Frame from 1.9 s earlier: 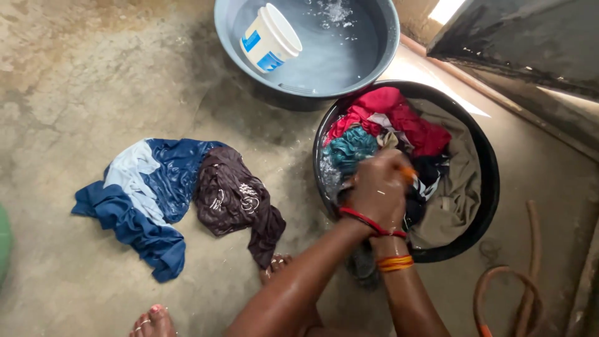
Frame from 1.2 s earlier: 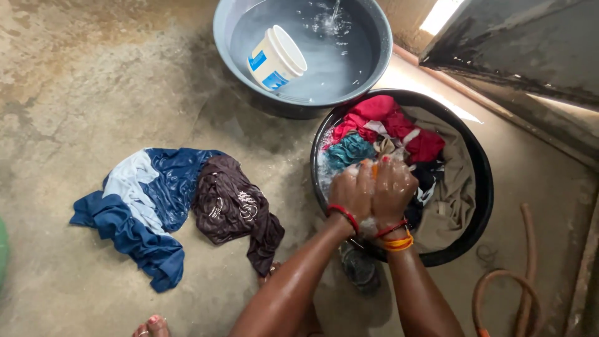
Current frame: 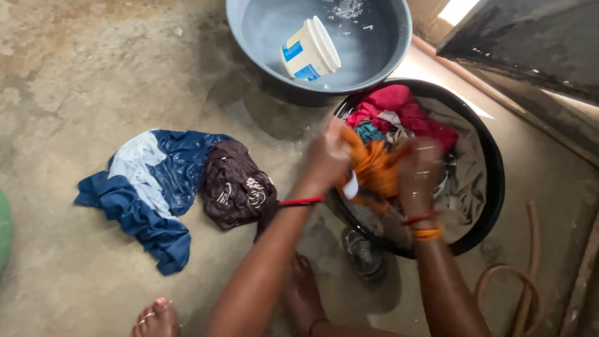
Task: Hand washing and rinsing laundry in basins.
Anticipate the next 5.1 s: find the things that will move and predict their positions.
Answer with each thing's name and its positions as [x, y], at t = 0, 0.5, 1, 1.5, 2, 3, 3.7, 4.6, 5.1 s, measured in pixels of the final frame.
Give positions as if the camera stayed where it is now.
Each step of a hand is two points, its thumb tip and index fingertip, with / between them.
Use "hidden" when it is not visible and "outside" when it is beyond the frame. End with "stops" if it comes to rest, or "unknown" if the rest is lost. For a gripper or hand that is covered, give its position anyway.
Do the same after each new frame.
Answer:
orange cloth: [373, 171] [350, 179] [265, 200] [269, 237] [286, 264] [271, 252] [276, 252] [323, 179] [343, 165]
dark brown printed garment: [239, 189] [239, 189] [239, 189] [239, 189] [239, 189] [239, 189] [239, 189] [239, 189] [164, 174]
left hand: [344, 143]/[345, 134] [303, 184]/[296, 163] [258, 210]/[252, 193] [277, 236]/[270, 220] [288, 254]/[277, 230] [281, 246]/[271, 220] [290, 263]/[269, 234] [326, 190]/[330, 177] [217, 197]/[208, 196]
right hand: [411, 156]/[409, 149] [374, 152]/[370, 155] [276, 212]/[281, 199] [287, 247]/[281, 227] [289, 232]/[280, 211] [279, 253]/[272, 230] [287, 250]/[286, 227] [349, 161]/[346, 158] [353, 177]/[357, 164]

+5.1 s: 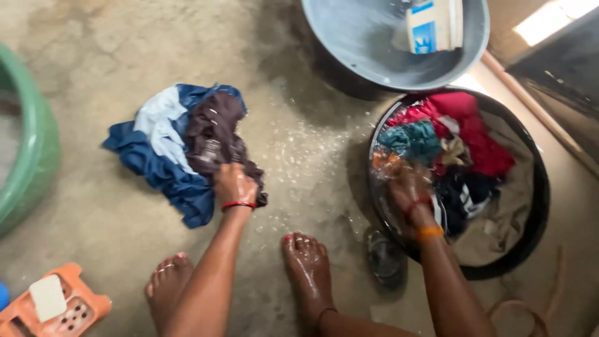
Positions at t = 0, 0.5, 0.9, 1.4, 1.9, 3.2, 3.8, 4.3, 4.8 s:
orange cloth: [387, 165] [399, 173] stops
dark brown printed garment: [220, 140] [270, 171] [309, 172] [298, 168] [316, 175] [304, 187] [304, 247] [306, 229] [307, 222]
left hand: [253, 173]/[244, 171] [317, 201]/[319, 186] [336, 189]/[339, 181] [327, 194]/[337, 180] [312, 194]/[314, 166] [307, 175]/[295, 169] [309, 223]/[306, 223] [306, 200]/[297, 196] [304, 190]/[296, 182]
right hand: [391, 178]/[396, 166] [378, 176]/[370, 173] [418, 165]/[411, 163] [366, 173]/[349, 168] [328, 189]/[323, 174] [309, 192]/[311, 179] [313, 214]/[319, 208] [309, 210]/[309, 196] [306, 194]/[311, 179]

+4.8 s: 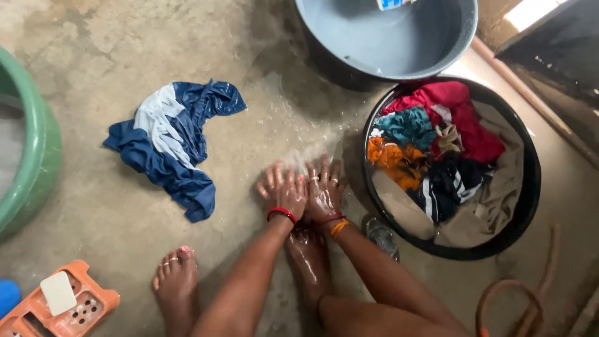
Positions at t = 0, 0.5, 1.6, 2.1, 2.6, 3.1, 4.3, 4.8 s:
dark brown printed garment: [304, 208] [306, 215] [313, 159] [449, 144] [421, 150] [416, 150] [413, 142] [413, 142]
navy and light blue garment: [170, 142] [170, 142] [170, 142] [170, 142] [170, 142] [170, 142] [305, 173] [303, 173]
left hand: [302, 179]/[294, 173] [300, 186]/[286, 168] [296, 151]/[292, 172] [406, 153]/[403, 124] [387, 165]/[387, 145] [303, 138]/[303, 134] [346, 184]/[337, 156] [336, 180]/[336, 166]
right hand: [304, 184]/[309, 170] [302, 190]/[307, 172] [307, 149]/[313, 153] [446, 159]/[454, 154] [393, 163]/[406, 142] [414, 178]/[403, 180] [355, 164]/[339, 164] [355, 153]/[345, 158]

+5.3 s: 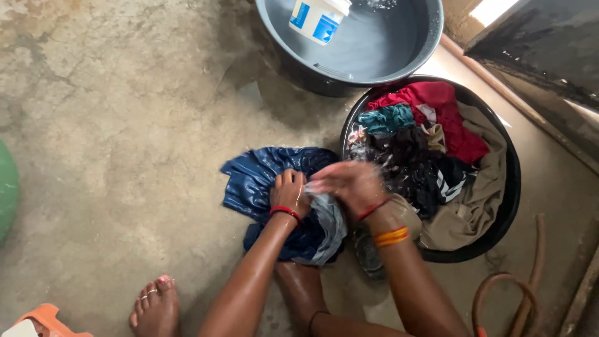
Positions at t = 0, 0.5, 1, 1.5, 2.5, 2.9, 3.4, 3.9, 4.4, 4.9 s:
navy and light blue garment: [285, 201] [292, 229] [282, 239] [280, 225] [281, 219] [277, 217] [276, 229] [279, 235] [287, 228] [289, 232]
left hand: [309, 197]/[304, 183] [294, 213]/[288, 207] [282, 206]/[278, 208] [281, 201]/[276, 197] [281, 172]/[273, 165] [294, 200]/[290, 205] [284, 187]/[275, 185] [287, 182]/[276, 166] [279, 201]/[276, 204] [280, 217]/[277, 216]
right hand: [340, 165]/[326, 172] [301, 217]/[304, 214] [294, 223]/[295, 211] [284, 213]/[280, 202] [286, 184]/[294, 168] [295, 201]/[301, 193] [292, 209]/[303, 193] [295, 200]/[300, 183] [289, 180]/[286, 182] [268, 131]/[269, 110]

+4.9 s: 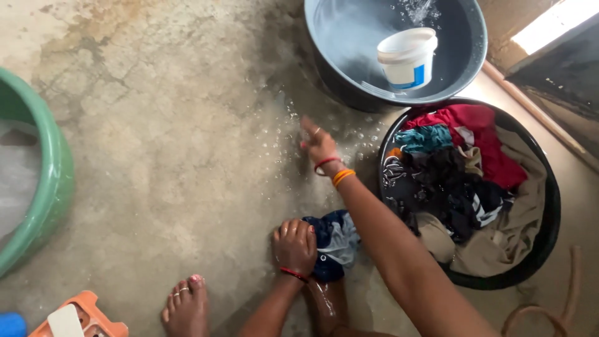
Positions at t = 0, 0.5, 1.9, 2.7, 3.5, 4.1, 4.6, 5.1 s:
navy and light blue garment: [328, 243] [312, 244] [325, 257] [451, 173] [421, 196] [459, 187] stops
grey-blue plastic basin: [396, 39] [396, 39] [396, 39] [396, 39] [396, 39] [394, 24] [381, 28] [384, 25]
left hand: [311, 228]/[307, 226] [308, 236]/[306, 226] [316, 226]/[312, 234] [424, 213]/[424, 184] [387, 201]/[395, 182] [378, 97]/[359, 81] [333, 79]/[324, 60] [327, 72]/[326, 46]
right hand: [302, 142]/[305, 121] [316, 236]/[326, 228] [322, 230]/[328, 236] [413, 234]/[427, 184] [415, 226]/[407, 204] [377, 100]/[390, 92] [343, 86]/[349, 79] [331, 91]/[344, 65]

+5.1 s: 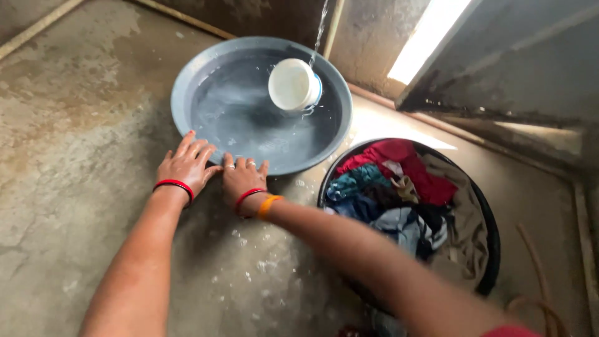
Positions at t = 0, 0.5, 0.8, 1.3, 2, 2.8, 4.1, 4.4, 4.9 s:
navy and light blue garment: [384, 223] [370, 254] [370, 265] [387, 278] [362, 261] stops
small white tub with blue label: [295, 85] [295, 85] [295, 85] [295, 85] [295, 85] [262, 104] [250, 108] [233, 127] [274, 141]
left hand: [220, 169]/[211, 146] [353, 224]/[357, 195] [349, 237]/[347, 206] [359, 263]/[343, 246] [346, 162]/[342, 159] [264, 124]/[227, 104] [280, 125]/[245, 92] [247, 132]/[252, 116] [263, 140]/[260, 135]
right hand: [228, 186]/[232, 158] [361, 248]/[361, 216] [364, 241]/[367, 233] [361, 201]/[359, 176] [296, 108]/[284, 70] [275, 119]/[278, 114] [325, 153]/[328, 141] [277, 145]/[276, 127] [293, 137]/[293, 132]

